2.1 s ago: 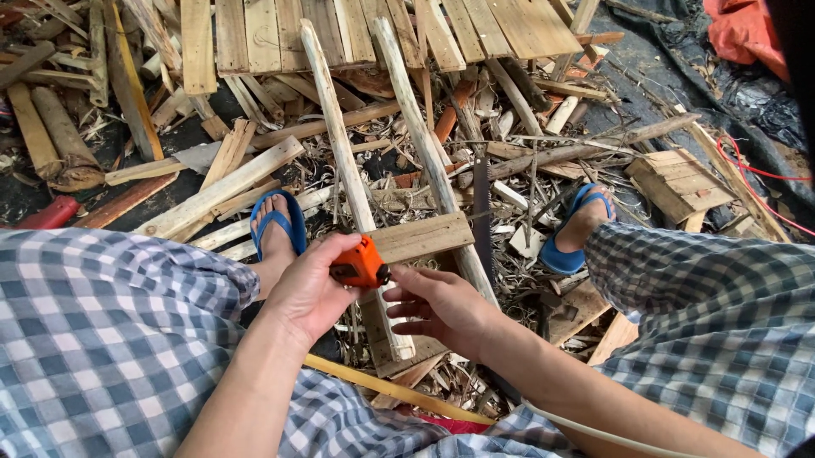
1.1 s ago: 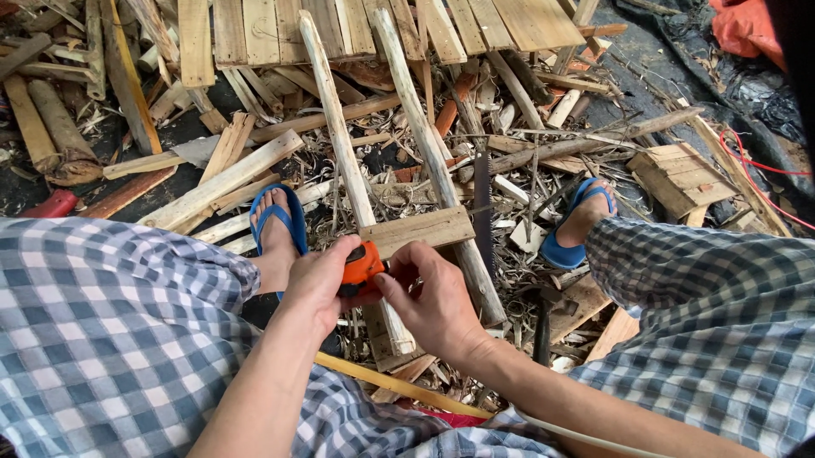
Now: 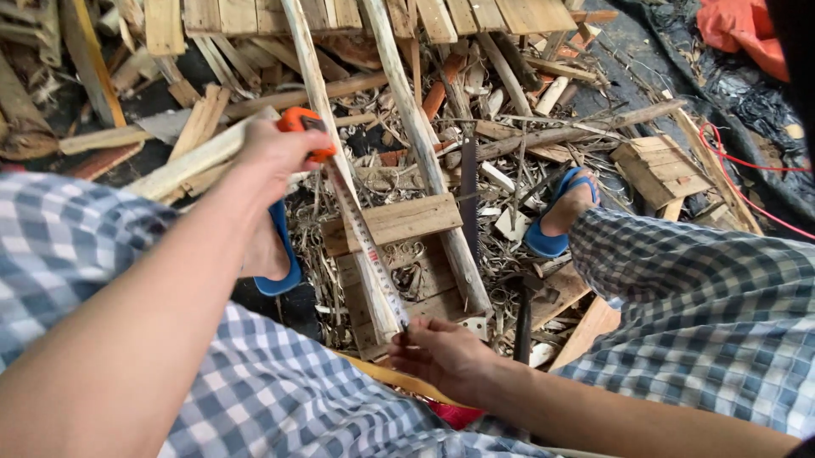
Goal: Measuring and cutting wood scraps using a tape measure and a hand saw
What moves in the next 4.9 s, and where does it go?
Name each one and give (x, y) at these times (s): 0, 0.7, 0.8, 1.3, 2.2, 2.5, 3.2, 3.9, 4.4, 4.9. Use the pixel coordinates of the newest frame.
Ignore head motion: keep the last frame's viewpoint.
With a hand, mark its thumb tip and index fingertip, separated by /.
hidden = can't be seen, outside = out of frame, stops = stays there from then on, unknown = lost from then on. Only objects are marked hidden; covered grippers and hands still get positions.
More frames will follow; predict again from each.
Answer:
orange tape measure: (306, 131) (349, 156) (348, 158) (343, 166) (337, 176) (332, 178) (331, 184) stops
left hand: (325, 149)/(306, 132) (366, 170)/(349, 150) (364, 172)/(347, 153) (360, 179)/(343, 160) (352, 193)/(332, 172) (346, 193)/(328, 177) (345, 198)/(324, 181) (344, 196)/(323, 182) stops
right hand: (415, 326)/(409, 330) (406, 346)/(414, 342) (406, 345)/(414, 341) (397, 342)/(408, 339) (387, 342)/(396, 334) stops

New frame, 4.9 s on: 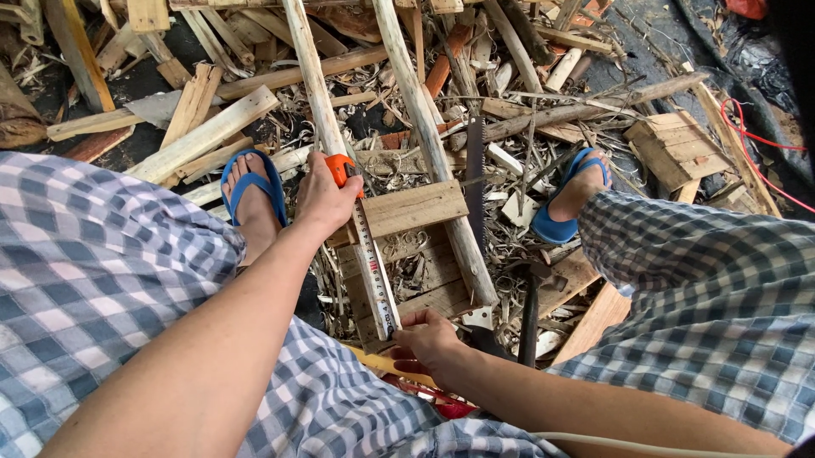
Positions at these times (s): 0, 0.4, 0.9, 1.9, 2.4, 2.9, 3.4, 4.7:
right hand: (395, 334)/(404, 327) (397, 333)/(404, 323) (399, 325)/(406, 316) (396, 332)/(396, 317) (387, 318)/(398, 320) (376, 315)/(399, 294) (386, 312)/(398, 311) (384, 329)/(403, 313)

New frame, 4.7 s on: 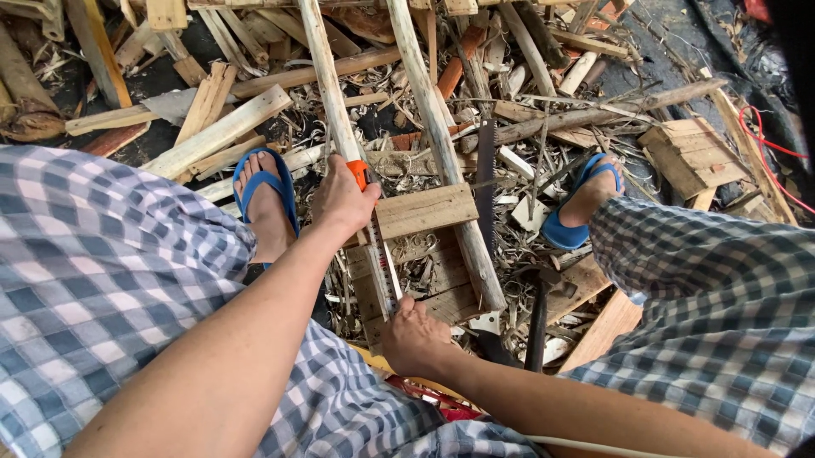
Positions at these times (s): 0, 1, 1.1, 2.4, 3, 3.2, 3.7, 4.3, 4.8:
orange tape measure: (358, 176) (370, 189) stops
left hand: (370, 185)/(344, 168) (382, 212)/(377, 172) (376, 217)/(376, 172) (365, 214)/(375, 171) stops
right hand: (389, 331)/(408, 315) (387, 330)/(411, 316) (388, 329)/(411, 317) (394, 334)/(398, 305) (393, 341)/(395, 305) (396, 350)/(395, 307) (396, 334)/(395, 307) stops

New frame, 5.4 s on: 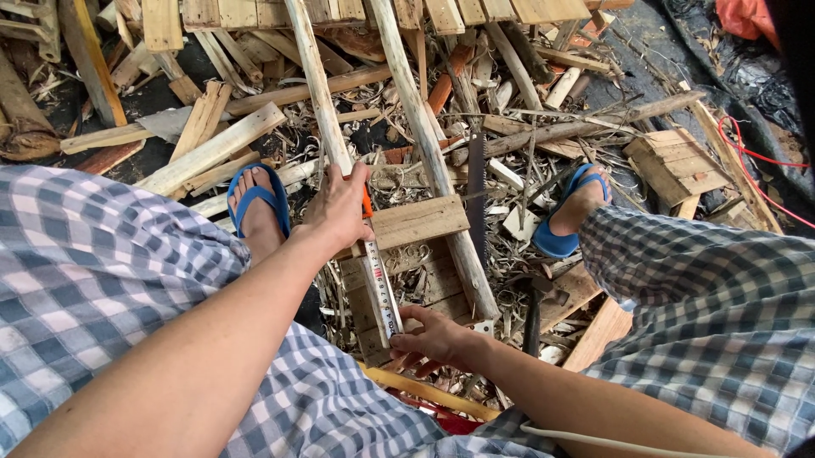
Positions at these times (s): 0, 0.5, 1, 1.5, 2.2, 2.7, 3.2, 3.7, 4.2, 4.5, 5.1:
orange tape measure: (365, 201) (366, 201) (366, 201) (366, 202) (360, 198) (356, 194) (350, 179) stops
left hand: (367, 231)/(366, 176) (367, 227)/(366, 177) (366, 228)/(365, 177) (366, 228)/(365, 176) (368, 226)/(360, 172) (369, 217)/(354, 178) (360, 206)/(348, 167) (365, 198)/(344, 160) stops

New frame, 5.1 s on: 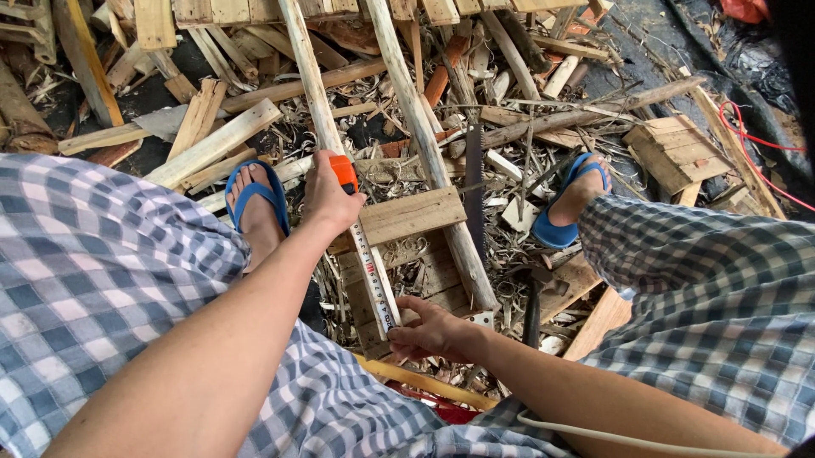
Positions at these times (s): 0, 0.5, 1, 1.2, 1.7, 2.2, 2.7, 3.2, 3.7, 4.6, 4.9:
orange tape measure: (344, 174) (344, 174) (348, 173) (353, 174) (354, 178) stops
left hand: (358, 192)/(336, 155) (359, 192)/(336, 156) (363, 192)/(342, 154) (366, 194)/(348, 156) (362, 202)/(351, 163) stops

